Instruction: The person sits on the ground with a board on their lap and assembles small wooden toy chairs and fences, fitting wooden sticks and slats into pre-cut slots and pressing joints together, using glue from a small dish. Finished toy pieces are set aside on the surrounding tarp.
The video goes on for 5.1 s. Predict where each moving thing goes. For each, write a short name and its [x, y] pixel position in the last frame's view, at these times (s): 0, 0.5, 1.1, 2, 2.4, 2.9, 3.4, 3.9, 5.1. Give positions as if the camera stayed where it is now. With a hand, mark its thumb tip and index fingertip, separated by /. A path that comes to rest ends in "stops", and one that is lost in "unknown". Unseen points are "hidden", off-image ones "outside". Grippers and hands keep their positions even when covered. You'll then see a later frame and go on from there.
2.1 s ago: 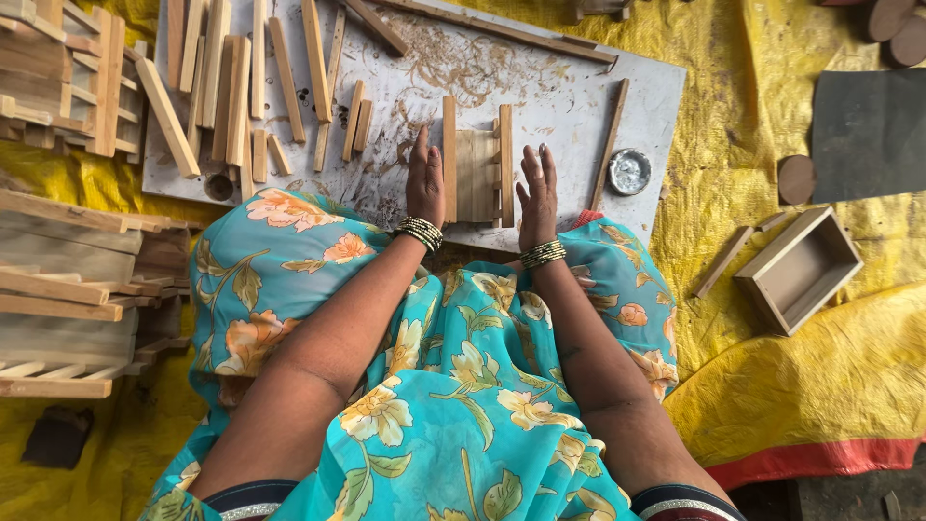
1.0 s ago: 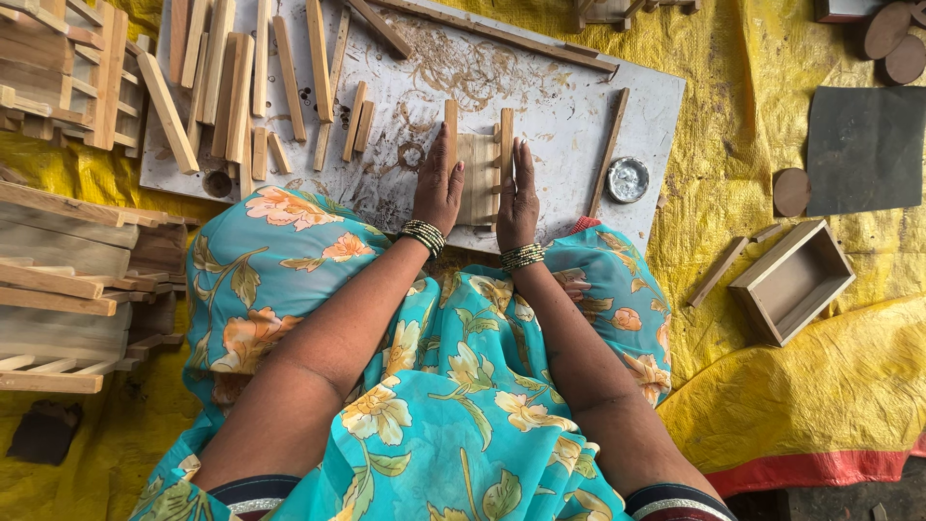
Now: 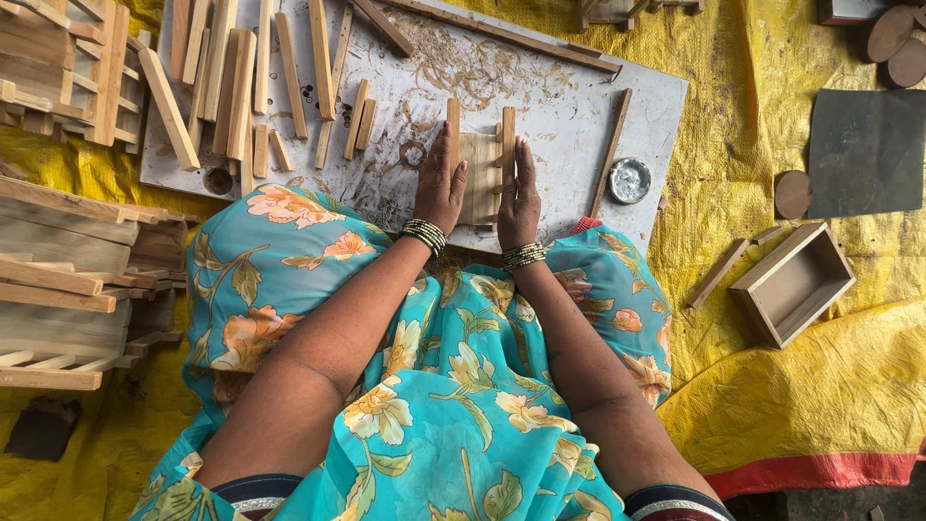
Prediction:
small wooden cart body with two top rails: [479, 172] [482, 173] [480, 172] [479, 172] [478, 171] [475, 169] [474, 165] [479, 165] [333, 71]
left hand: [464, 165]/[446, 125] [464, 163]/[447, 124] [464, 163]/[447, 124] [465, 165]/[446, 124] [466, 165]/[445, 123] [424, 143]/[425, 147] [442, 171]/[442, 171] [449, 170]/[447, 160] [299, 126]/[298, 100]
right hand: [515, 179]/[527, 140] [557, 166]/[583, 139] [494, 174]/[504, 125] [486, 172]/[506, 124] [484, 173]/[506, 124] [558, 160]/[562, 139] [516, 205]/[519, 158] [514, 206]/[519, 159] [576, 163]/[590, 129]

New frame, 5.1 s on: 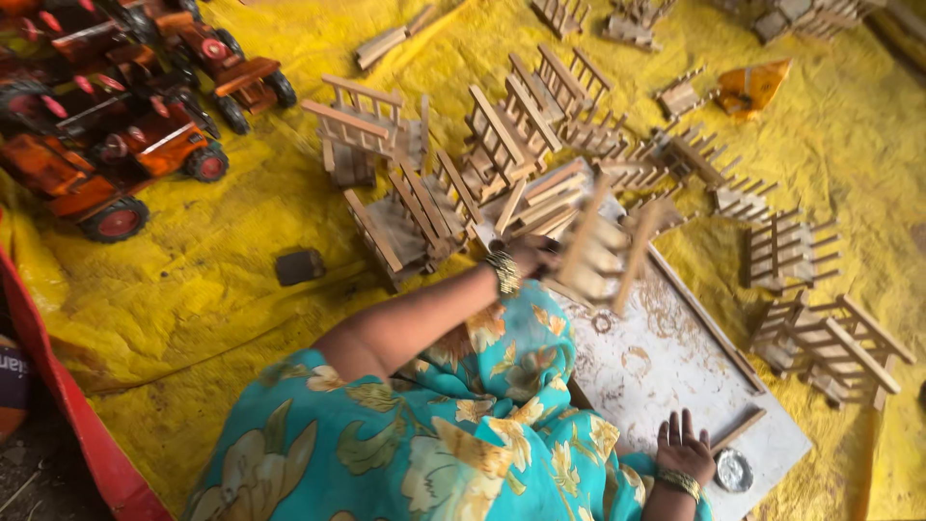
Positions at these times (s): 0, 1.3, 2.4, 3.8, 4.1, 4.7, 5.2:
small wooden cart body with two top rails: [603, 253] [311, 149] [260, 189] [293, 200] [293, 210] stops
left hand: [562, 259]/[570, 250] [286, 176]/[293, 165] [263, 205]/[263, 195] [274, 200]/[294, 206] [248, 199]/[260, 207] unknown
right hand: [689, 431]/[711, 421] [705, 456]/[725, 433] [751, 457]/[752, 436] [727, 469]/[728, 449] [706, 470]/[723, 449] [695, 447]/[710, 425] [648, 408]/[657, 388]

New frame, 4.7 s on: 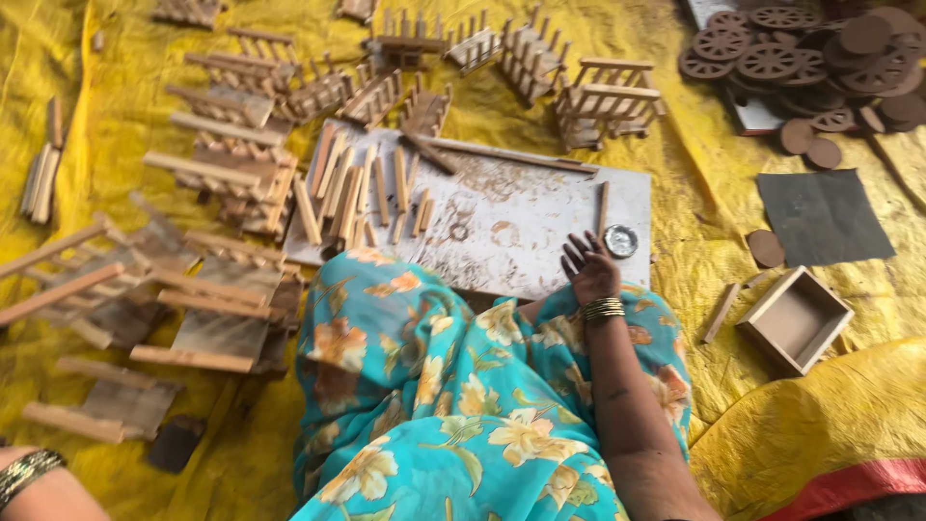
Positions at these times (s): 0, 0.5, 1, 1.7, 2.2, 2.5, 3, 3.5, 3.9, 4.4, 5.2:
small wooden cart body with bare upright pegs: [532, 61] [532, 61] [532, 61] [532, 61] [524, 56] [523, 57] [524, 50] [515, 132] [556, 213] stops
right hand: [588, 251]/[585, 227] [543, 254]/[538, 235] [533, 222]/[525, 208] [480, 257]/[471, 249] [472, 267]/[464, 259] [472, 278]/[462, 278] [475, 274]/[465, 264] [532, 233]/[538, 220] [593, 229]/[625, 212] [590, 226]/[614, 207] [649, 249]/[665, 228]

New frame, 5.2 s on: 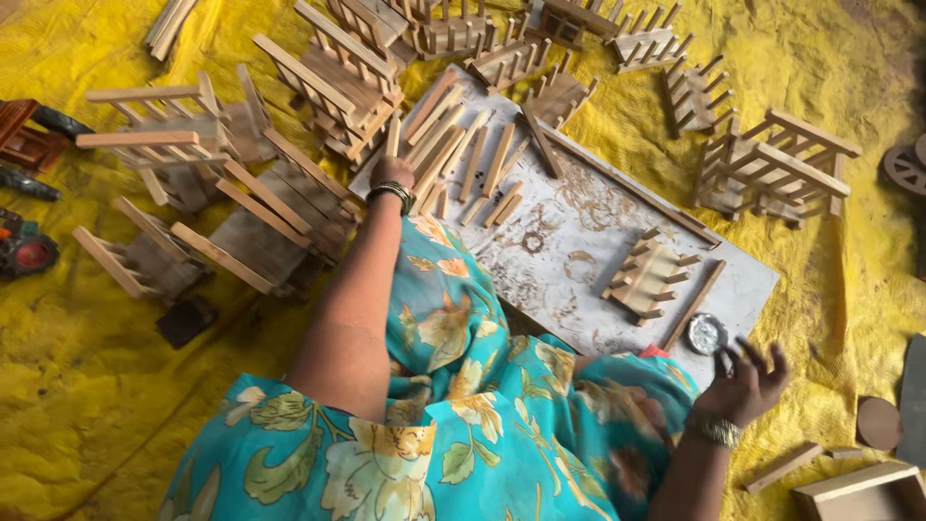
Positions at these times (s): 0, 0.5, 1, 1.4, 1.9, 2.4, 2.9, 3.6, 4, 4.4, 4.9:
wooden rail stick: [444, 160] [444, 160] [444, 160] [444, 160] [444, 160] [444, 162] [457, 150] [614, 309] [613, 360] [637, 389] [637, 401]
wooden rail stick: hidden hidden hidden hidden hidden hidden [447, 167] [610, 306] [659, 357] [655, 373] [654, 381]
left hand: [417, 163]/[413, 165] [431, 174]/[430, 175] [419, 168]/[404, 162] [442, 172]/[434, 167] [426, 180]/[422, 176] [433, 191]/[426, 184] [455, 185]/[449, 181] [578, 331]/[587, 313] [585, 363]/[590, 353] [598, 393]/[622, 357] [594, 398]/[617, 366]
right hand: [733, 357]/[766, 344] [719, 346]/[723, 326] [703, 344]/[705, 325] [703, 346]/[704, 326] [700, 348]/[702, 330] [696, 349]/[699, 330] [698, 346]/[705, 327] [603, 331]/[632, 306] [658, 373]/[695, 354] [653, 388]/[691, 369] [647, 392]/[682, 375]

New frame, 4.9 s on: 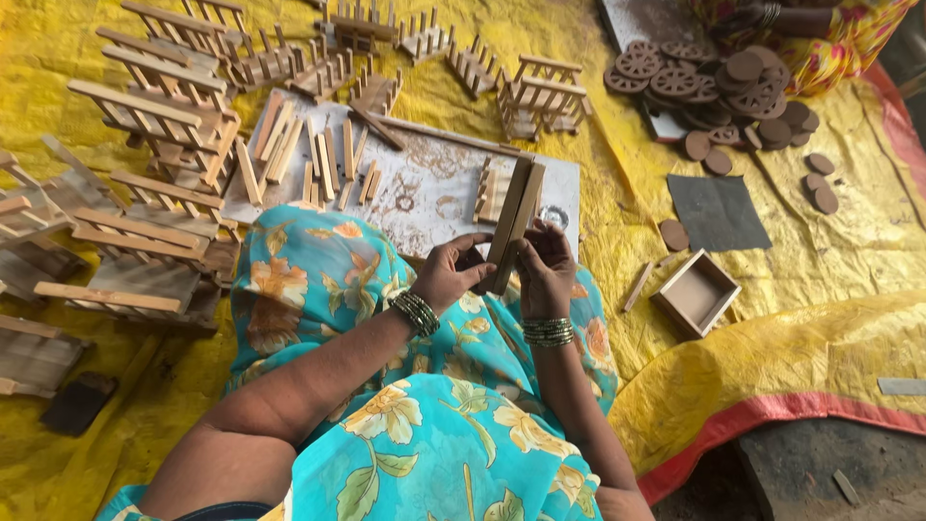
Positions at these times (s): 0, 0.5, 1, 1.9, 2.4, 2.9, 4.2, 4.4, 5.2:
small wooden cart body with bare upright pegs: [493, 191] [493, 191] [493, 191] [493, 191] [498, 197] [488, 210] [476, 213] stops
wooden rail stick: [508, 220] [509, 222] [482, 245] [402, 220] [399, 221] [417, 218] [331, 179] stops
wooden rail stick: [521, 227] [521, 229] [492, 248] [421, 227] stops
left hand: [493, 268]/[498, 240] [497, 272]/[498, 249] [478, 280]/[476, 264] [411, 244]/[408, 236] [407, 246]/[403, 236] [426, 228]/[415, 210] [363, 209]/[357, 202] [356, 214]/[349, 206] [350, 214]/[341, 198]
right hand: [523, 244]/[538, 222] [523, 246]/[538, 224] [505, 254]/[515, 236] [447, 227]/[451, 204] [499, 216]/[537, 194] [504, 230]/[522, 199] [565, 213]/[554, 192] [555, 205]/[552, 191] [537, 242]/[541, 225]

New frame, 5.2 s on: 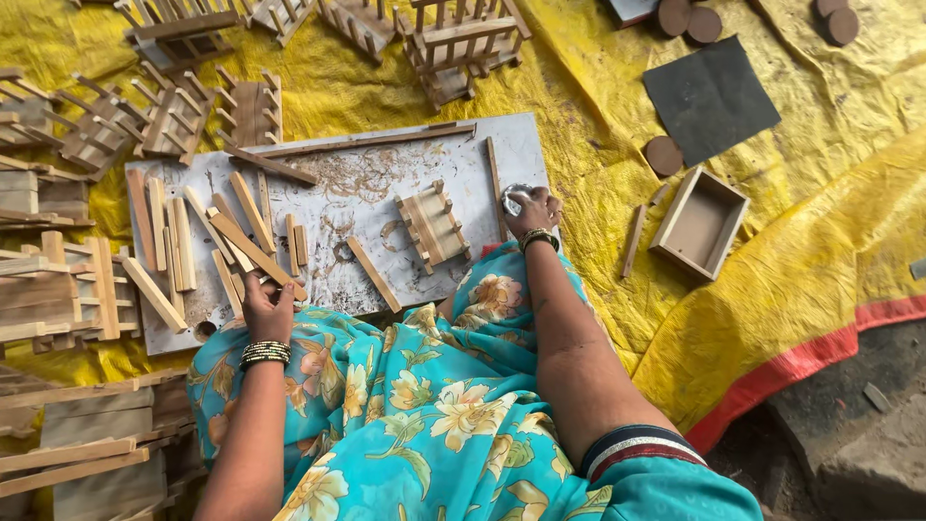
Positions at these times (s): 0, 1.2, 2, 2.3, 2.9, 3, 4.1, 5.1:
wooden rail stick: [256, 256] [255, 252] [281, 245] [280, 242] [282, 240] [281, 240] [277, 244] [262, 247]
left hand: [290, 279]/[272, 264] [288, 277]/[273, 264] [307, 273]/[289, 260] [306, 271]/[289, 258] [309, 268]/[293, 257] [309, 268]/[293, 256] [304, 270]/[288, 257] [290, 274]/[280, 262]
right hand: [509, 216]/[508, 193] [540, 202]/[538, 173] [437, 208]/[406, 195] [439, 208]/[407, 195] [430, 212]/[408, 188] [430, 211]/[410, 187] [454, 205]/[434, 194] [514, 213]/[517, 189]

